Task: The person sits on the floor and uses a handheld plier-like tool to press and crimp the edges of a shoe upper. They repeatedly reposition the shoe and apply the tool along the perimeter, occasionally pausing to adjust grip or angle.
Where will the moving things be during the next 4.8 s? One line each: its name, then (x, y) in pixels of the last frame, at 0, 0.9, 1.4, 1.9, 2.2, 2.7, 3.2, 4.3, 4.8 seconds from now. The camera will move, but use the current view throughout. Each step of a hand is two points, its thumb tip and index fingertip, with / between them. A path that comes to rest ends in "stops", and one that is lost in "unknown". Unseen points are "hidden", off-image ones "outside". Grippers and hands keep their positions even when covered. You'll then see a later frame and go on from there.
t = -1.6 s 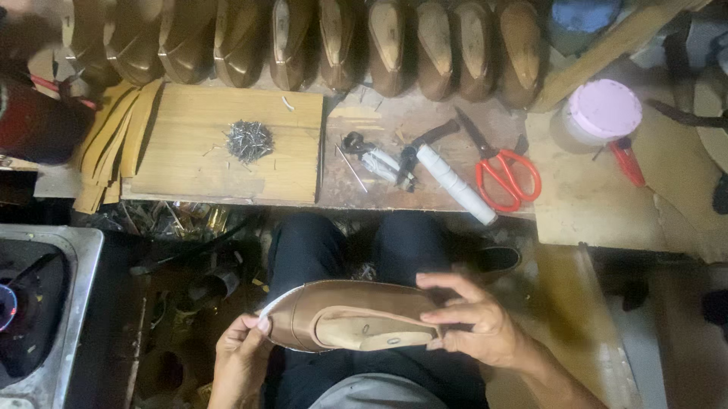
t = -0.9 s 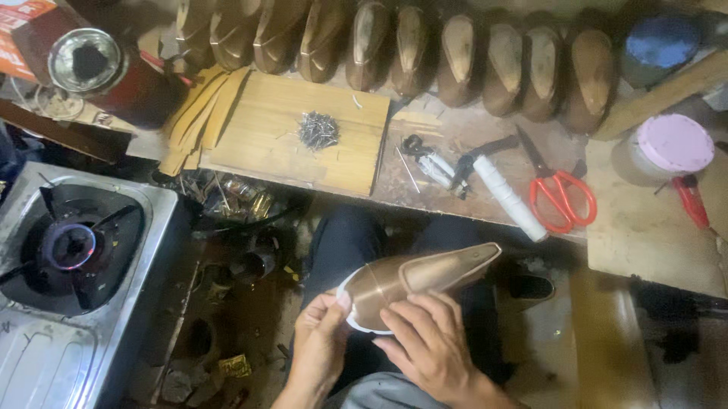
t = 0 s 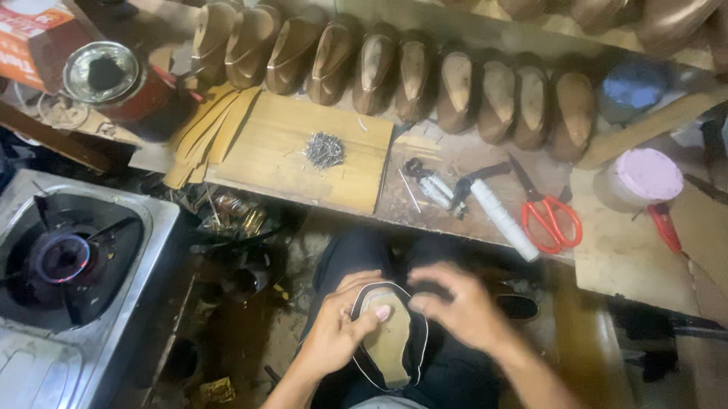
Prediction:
brown shoe upper on wooden last: (389, 335) (396, 326) (409, 327) (439, 354) (453, 371) (434, 323) (419, 328) (395, 336) (397, 333)
lasting pliers with white-wrapped handles: (432, 186) (423, 173) (475, 288) (490, 360) (511, 368) (460, 324) (439, 318) (435, 343) (446, 336)
left hand: (384, 316)/(389, 295) (397, 304)/(396, 282) (411, 308)/(407, 283) (444, 355)/(444, 316) (455, 383)/(461, 336) (432, 322)/(430, 289) (408, 307)/(422, 280) (390, 297)/(398, 277) (383, 306)/(397, 270)
right hand: (417, 301)/(417, 277) (435, 194)/(439, 175) (482, 316)/(484, 310) (500, 389)/(490, 382) (524, 388)/(531, 403) (461, 346)/(469, 355) (438, 336)/(443, 338) (435, 341)/(431, 350) (443, 333)/(448, 326)

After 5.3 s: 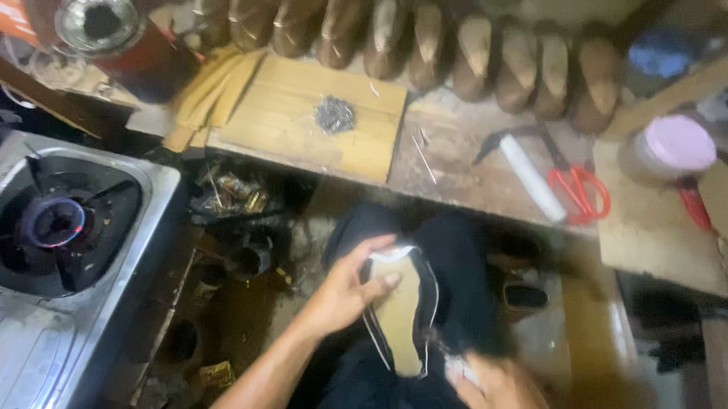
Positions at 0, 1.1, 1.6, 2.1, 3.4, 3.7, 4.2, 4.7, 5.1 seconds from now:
brown shoe upper on wooden last: (400, 309) (367, 277) (370, 316) (383, 341) (394, 332) (409, 275) (410, 279) (408, 267) (404, 271)
lasting pliers with white-wrapped handles: (455, 364) (475, 381) (475, 381) (475, 381) (475, 381) (475, 381) (554, 329) (616, 238) (506, 271)
left hand: (396, 277)/(394, 239) (327, 270)/(336, 252) (336, 309)/(350, 290) (349, 333)/(346, 328) (350, 316)/(414, 308) (390, 270)/(391, 246) (444, 317)/(437, 281) (446, 293)/(439, 262) (441, 286)/(438, 269)
right hand: (458, 373)/(461, 365) (419, 327)/(435, 299) (453, 346)/(448, 313) (429, 350)/(430, 348) (444, 321)/(440, 304) outside/(447, 382) (504, 366)/(510, 358) (513, 314)/(503, 261) (477, 300)/(467, 296)

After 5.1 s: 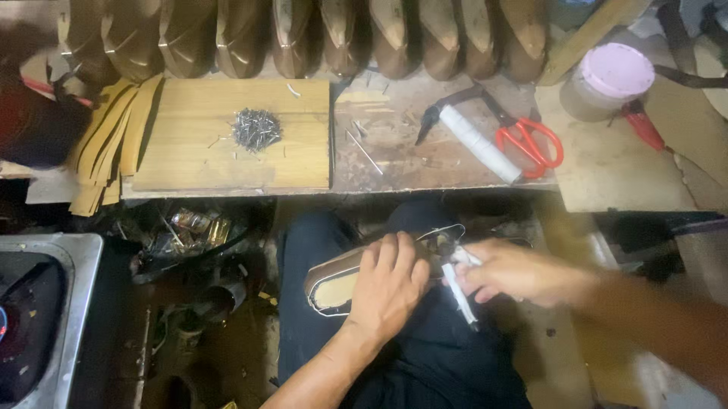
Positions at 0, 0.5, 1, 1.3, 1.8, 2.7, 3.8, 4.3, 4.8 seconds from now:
lasting pliers with white-wrapped handles: (457, 273) (431, 251) (453, 252) (468, 268) (537, 248) (482, 295) (366, 397) outside outside
left hand: (420, 277)/(413, 261) (417, 267)/(412, 251) (425, 277)/(418, 258) (416, 280)/(416, 263) (419, 281)/(411, 266) (442, 260)/(433, 249) (342, 334)/(336, 306) (347, 332)/(341, 304) (353, 344)/(346, 316)
right hand: (459, 281)/(450, 278) (441, 262)/(442, 270) (458, 287)/(461, 275) (459, 283)/(456, 283) (489, 259)/(477, 258) (467, 295)/(456, 303) (393, 352)/(385, 334) (404, 353)/(379, 304) (417, 359)/(389, 310)

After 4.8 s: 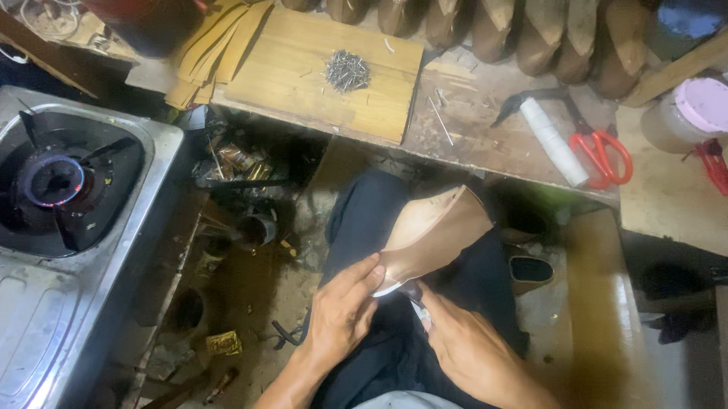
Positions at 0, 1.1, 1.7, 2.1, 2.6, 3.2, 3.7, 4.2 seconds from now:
brown shoe upper on wooden last: (432, 239) (423, 228) (426, 229) (430, 226) (425, 223) (408, 291) (445, 293) (439, 297)
lasting pliers with white-wrapped handles: (419, 307) (399, 274) (404, 275) (424, 291) (429, 279) (489, 295) (490, 281) (478, 289)
left hand: (374, 300)/(379, 270) (361, 259)/(365, 233) (374, 260)/(382, 232) (382, 250)/(385, 223) (369, 265)/(382, 217) (415, 271)/(414, 223) (468, 272)/(463, 221) (461, 254)/(462, 223)
right hand: (432, 330)/(417, 278) (393, 279)/(400, 277) (408, 291)/(416, 291) (428, 307)/(429, 296) (427, 291)/(431, 294) (484, 296)/(472, 279) (500, 301)/(481, 256) (479, 306)/(483, 258)

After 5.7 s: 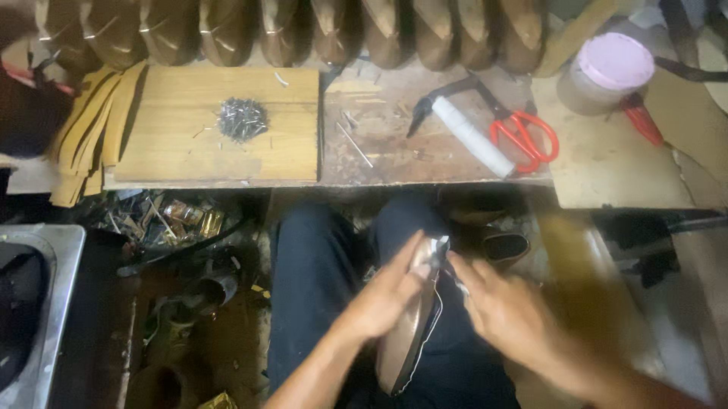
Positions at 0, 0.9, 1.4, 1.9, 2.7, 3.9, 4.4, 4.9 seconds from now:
brown shoe upper on wooden last: (412, 315) (416, 328) (418, 324) (431, 327) (420, 325) (415, 328) (431, 332) (408, 338)
lasting pliers with white-wrapped handles: (457, 278) (463, 263) (466, 323) (486, 312) (471, 303) (454, 317) (479, 316) (454, 335)
left hand: (423, 262)/(416, 228) (423, 291)/(427, 247) (419, 286)/(418, 246) (445, 297)/(438, 249) (430, 283)/(428, 248) (428, 279)/(427, 257) (432, 317)/(434, 270) (416, 300)/(429, 274)
right hand: (467, 298)/(453, 251) (447, 271)/(452, 250) (458, 330)/(445, 322) (492, 337)/(480, 282) (478, 326)/(460, 270) (453, 329)/(448, 284) (488, 344)/(458, 300) (456, 350)/(454, 318)

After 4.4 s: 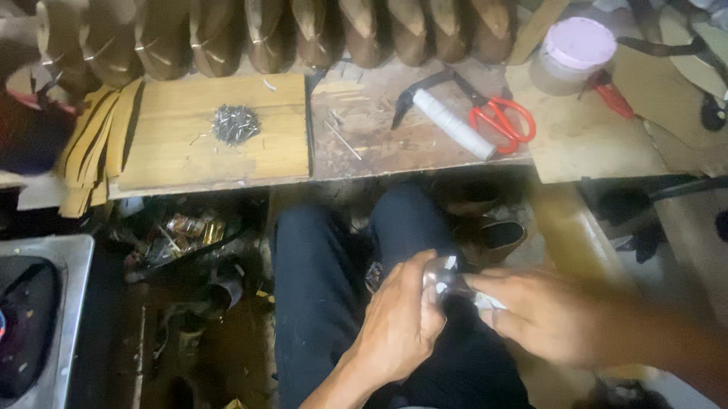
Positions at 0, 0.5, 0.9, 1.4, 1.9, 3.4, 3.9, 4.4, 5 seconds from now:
brown shoe upper on wooden last: (430, 312) (408, 321) (406, 319) (397, 310) (386, 299) (389, 303) (384, 298) stops
lasting pliers with white-wrapped handles: (475, 295) (454, 317) (445, 319) (434, 346) stops
hammer with white-wrapped handle: (447, 120) (447, 120) (447, 120) (447, 120) (440, 113) (420, 256) (415, 256) (417, 246) (460, 285)
left hand: (429, 297)/(428, 253) (412, 281)/(424, 257) (399, 270)/(407, 254) (391, 255)/(390, 233) (377, 256)/(375, 228) (382, 245)/(386, 228) (331, 223)/(383, 221) (337, 220)/(380, 217) (326, 222)/(385, 217)
right hand: (485, 318)/(454, 281) (455, 329)/(452, 299) (444, 336)/(436, 308) (449, 254)/(456, 224) (442, 131)/(446, 102) (409, 270)/(412, 247) (399, 274)/(391, 244) (406, 269)/(403, 246) (460, 315)/(437, 280)

